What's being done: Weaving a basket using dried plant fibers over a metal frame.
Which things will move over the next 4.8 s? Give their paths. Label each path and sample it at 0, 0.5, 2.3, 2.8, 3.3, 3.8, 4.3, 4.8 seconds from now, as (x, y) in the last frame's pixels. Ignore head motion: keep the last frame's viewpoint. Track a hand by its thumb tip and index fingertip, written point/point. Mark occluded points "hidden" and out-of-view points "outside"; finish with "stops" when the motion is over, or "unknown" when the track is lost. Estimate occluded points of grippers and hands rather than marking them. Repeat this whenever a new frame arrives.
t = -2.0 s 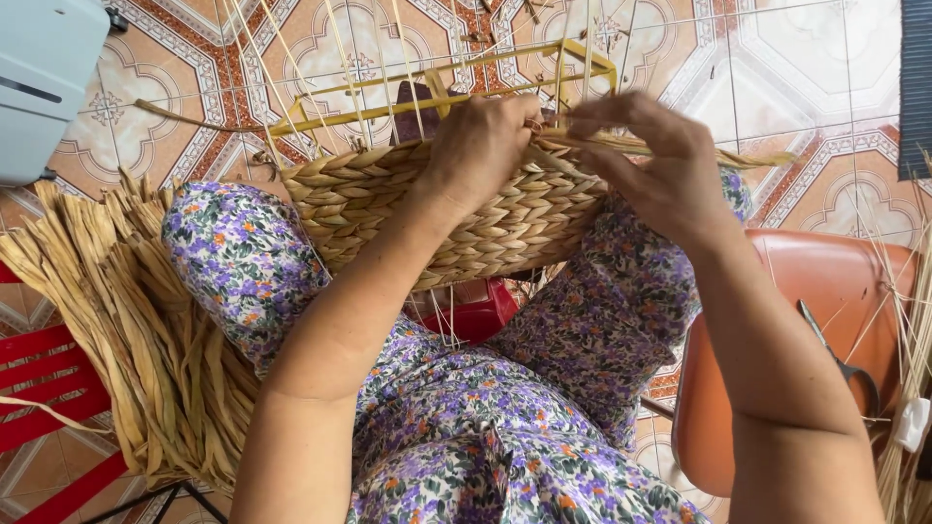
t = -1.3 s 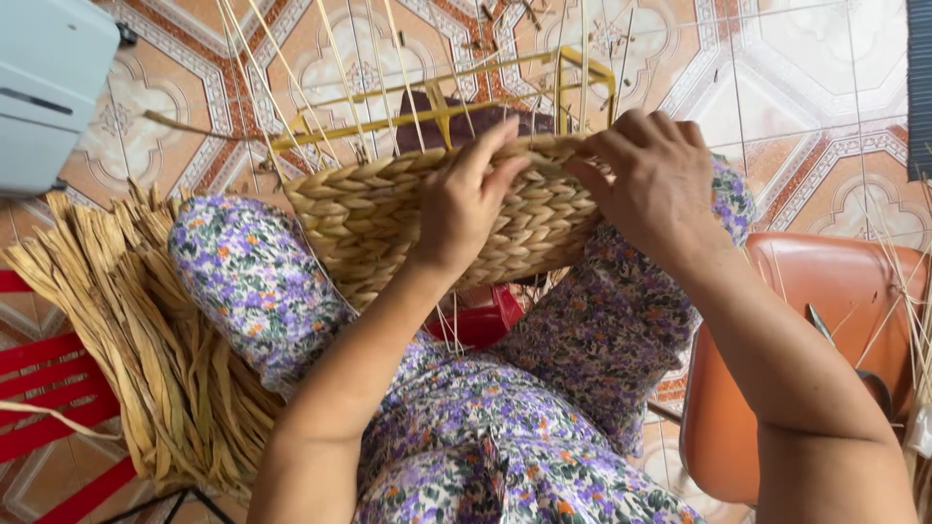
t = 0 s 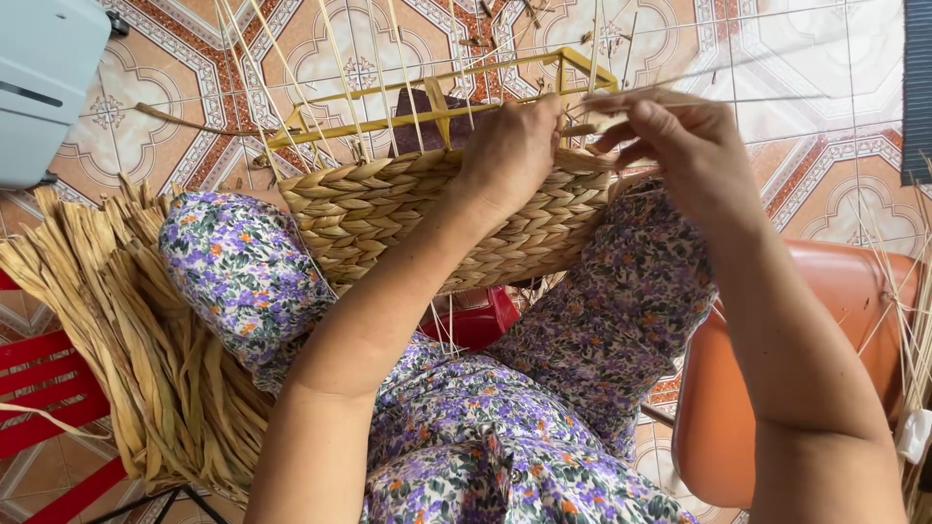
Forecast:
woven basket on yellow metal frame: (441, 211) (439, 204) (414, 219) (414, 219) (433, 220) (432, 211) stops
long dried fiber strand: hidden hidden outside (485, 275) hidden hidden hidden hidden
left hand: (548, 123)/(552, 127) (571, 121)/(578, 107) outside (509, 280)/(510, 268) (541, 160)/(537, 141) (535, 164)/(530, 161) (538, 138)/(534, 132) (559, 137)/(562, 128)
right hand: (637, 107)/(602, 106) (634, 143)/(626, 133) unknown

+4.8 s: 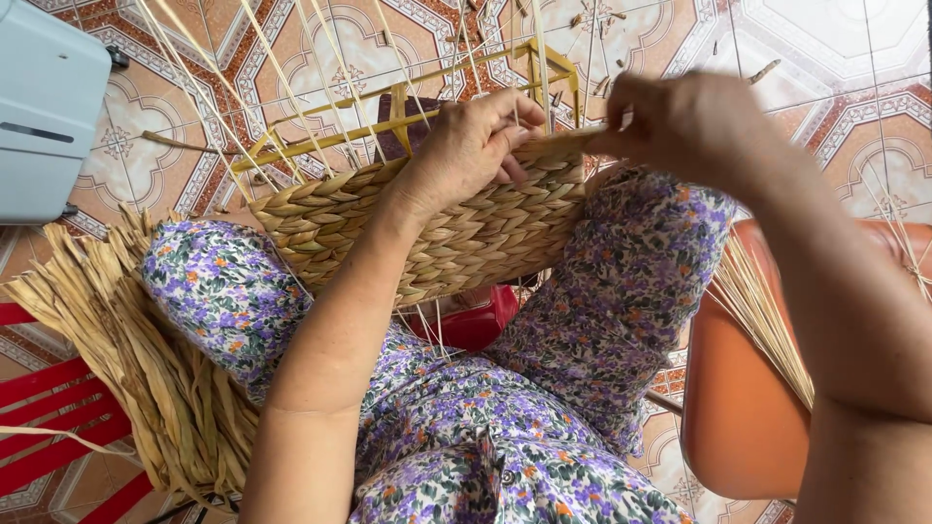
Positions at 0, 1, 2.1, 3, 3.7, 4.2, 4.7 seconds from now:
left hand: (534, 130)/(537, 121) (527, 119)/(523, 109) (533, 124)/(537, 86) (569, 155)/(559, 154) (548, 114)/(555, 106) (536, 121)/(539, 116) (248, 185)/(205, 162)
right hand: (593, 144)/(622, 125) (650, 58)/(634, 81) (613, 156)/(615, 126) (561, 119)/(573, 101) (569, 102)/(552, 98) (592, 86)/(586, 92) (600, 69)/(592, 76)

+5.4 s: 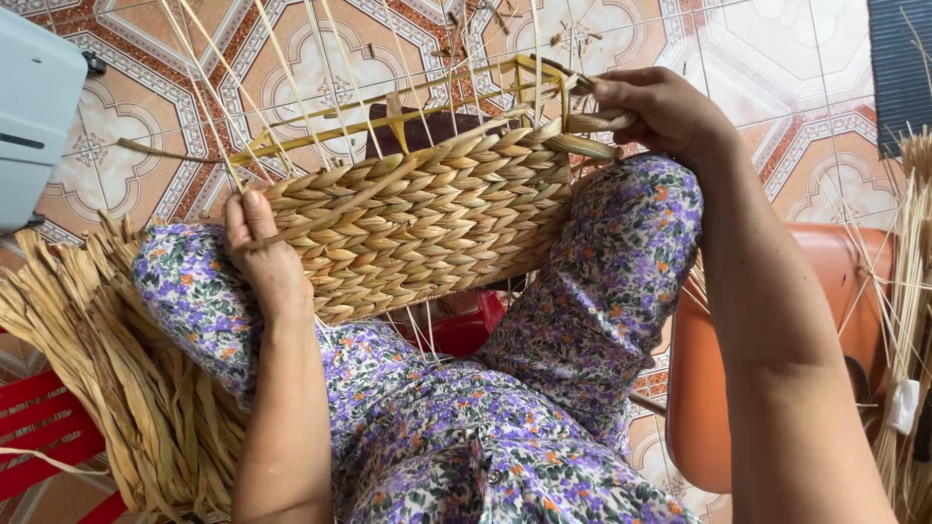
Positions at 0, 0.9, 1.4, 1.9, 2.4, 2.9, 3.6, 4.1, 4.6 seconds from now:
small bundle of thin sticks: (729, 313) (729, 313) (729, 313) (771, 350) (785, 367) (757, 417) (704, 440) (703, 434) (692, 417)
left hand: (247, 194)/(274, 195) (250, 193)/(275, 201) (233, 231)/(190, 205) (334, 278)/(300, 240) (468, 345)/(454, 311) (588, 509)/(577, 480) (602, 455)/(592, 438) (576, 429)/(577, 430) (581, 412)/(574, 411)
right hand: (609, 78)/(596, 84) (777, 68)/(753, 68) (757, 297)/(776, 278) (743, 296)/(765, 294) (764, 304)/(775, 315) (737, 376)/(743, 371) (685, 425)/(699, 407) (683, 421)/(695, 403) (667, 394)/(684, 383)

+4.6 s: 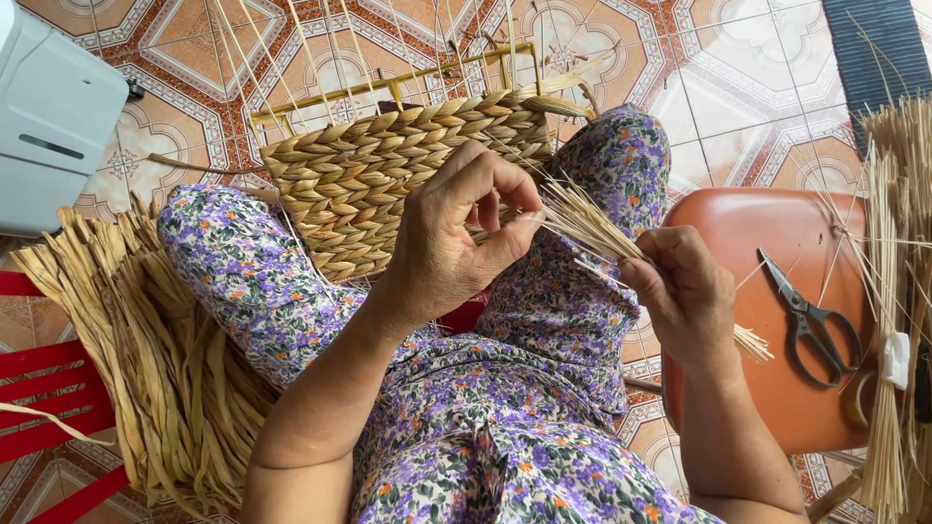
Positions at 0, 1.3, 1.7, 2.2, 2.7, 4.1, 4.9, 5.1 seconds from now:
woven basket on yellow metal frame: (405, 167) (405, 167) (405, 167) (405, 167) (405, 167) (409, 193) (401, 207) (404, 200)
small bundle of thin sticks: (645, 265) (798, 327) (798, 327) (798, 327) (798, 327) (798, 327) hidden hidden
single thin pale stick: (612, 259) (457, 170) (434, 178) (423, 170) (504, 90) (577, 91) hidden hidden
left hand: (536, 217)/(528, 207) (291, 136)/(291, 140) (390, 147)/(390, 148) (355, 109)/(360, 115) (379, 53)/(380, 47) (552, 79)/(551, 71) (559, 101)/(563, 53) (545, 99)/(557, 70)
right hand: (628, 262)/(642, 254) (638, 137)/(600, 128) (448, 245)/(430, 258) (456, 243)/(468, 237) (625, 97)/(624, 101) (604, 85)/(607, 87) (558, 125)/(558, 105) (569, 93)/(577, 95)

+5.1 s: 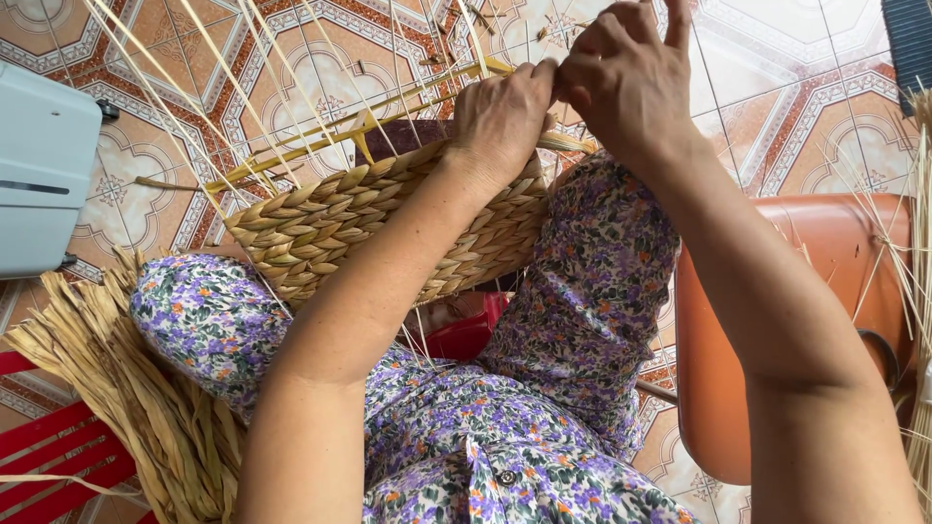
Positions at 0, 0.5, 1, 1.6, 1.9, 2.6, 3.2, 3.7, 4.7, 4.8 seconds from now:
left hand: (532, 93)/(544, 60) (541, 93)/(528, 100) (535, 94)/(524, 107) (505, 99)/(510, 74) (498, 89)/(497, 90) (513, 123)/(496, 132) (488, 182)/(487, 166) (474, 293)/(484, 307) (478, 120)/(487, 91) (481, 125)/(485, 98)
right hand: (559, 91)/(568, 93) (544, 151)/(549, 133) (541, 91)/(563, 87) (542, 92)/(529, 66) (547, 108)/(533, 88) (537, 119)/(535, 115) (551, 81)/(547, 67) (468, 92)/(484, 79) (509, 115)/(501, 87) (511, 103)/(508, 87)

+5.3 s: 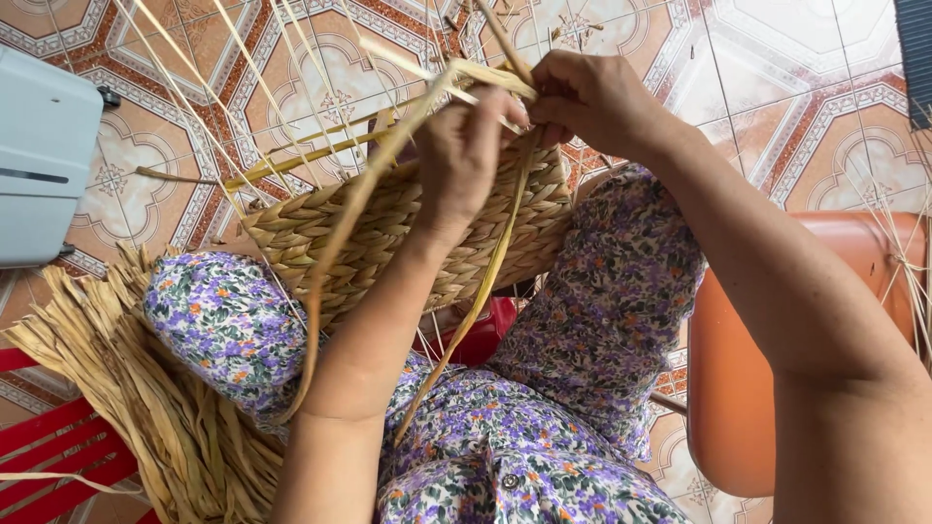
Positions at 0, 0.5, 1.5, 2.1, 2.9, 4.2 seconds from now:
left hand: (496, 95)/(515, 106) (462, 126)/(450, 105) (518, 132)/(507, 93) (509, 133)/(513, 127) (485, 175)/(506, 115) (503, 95)/(512, 94)
right hand: (536, 102)/(539, 96) (527, 111)/(529, 115) (534, 113)/(526, 110) (533, 112)/(534, 101) (573, 58)/(576, 54) (523, 103)/(529, 102)

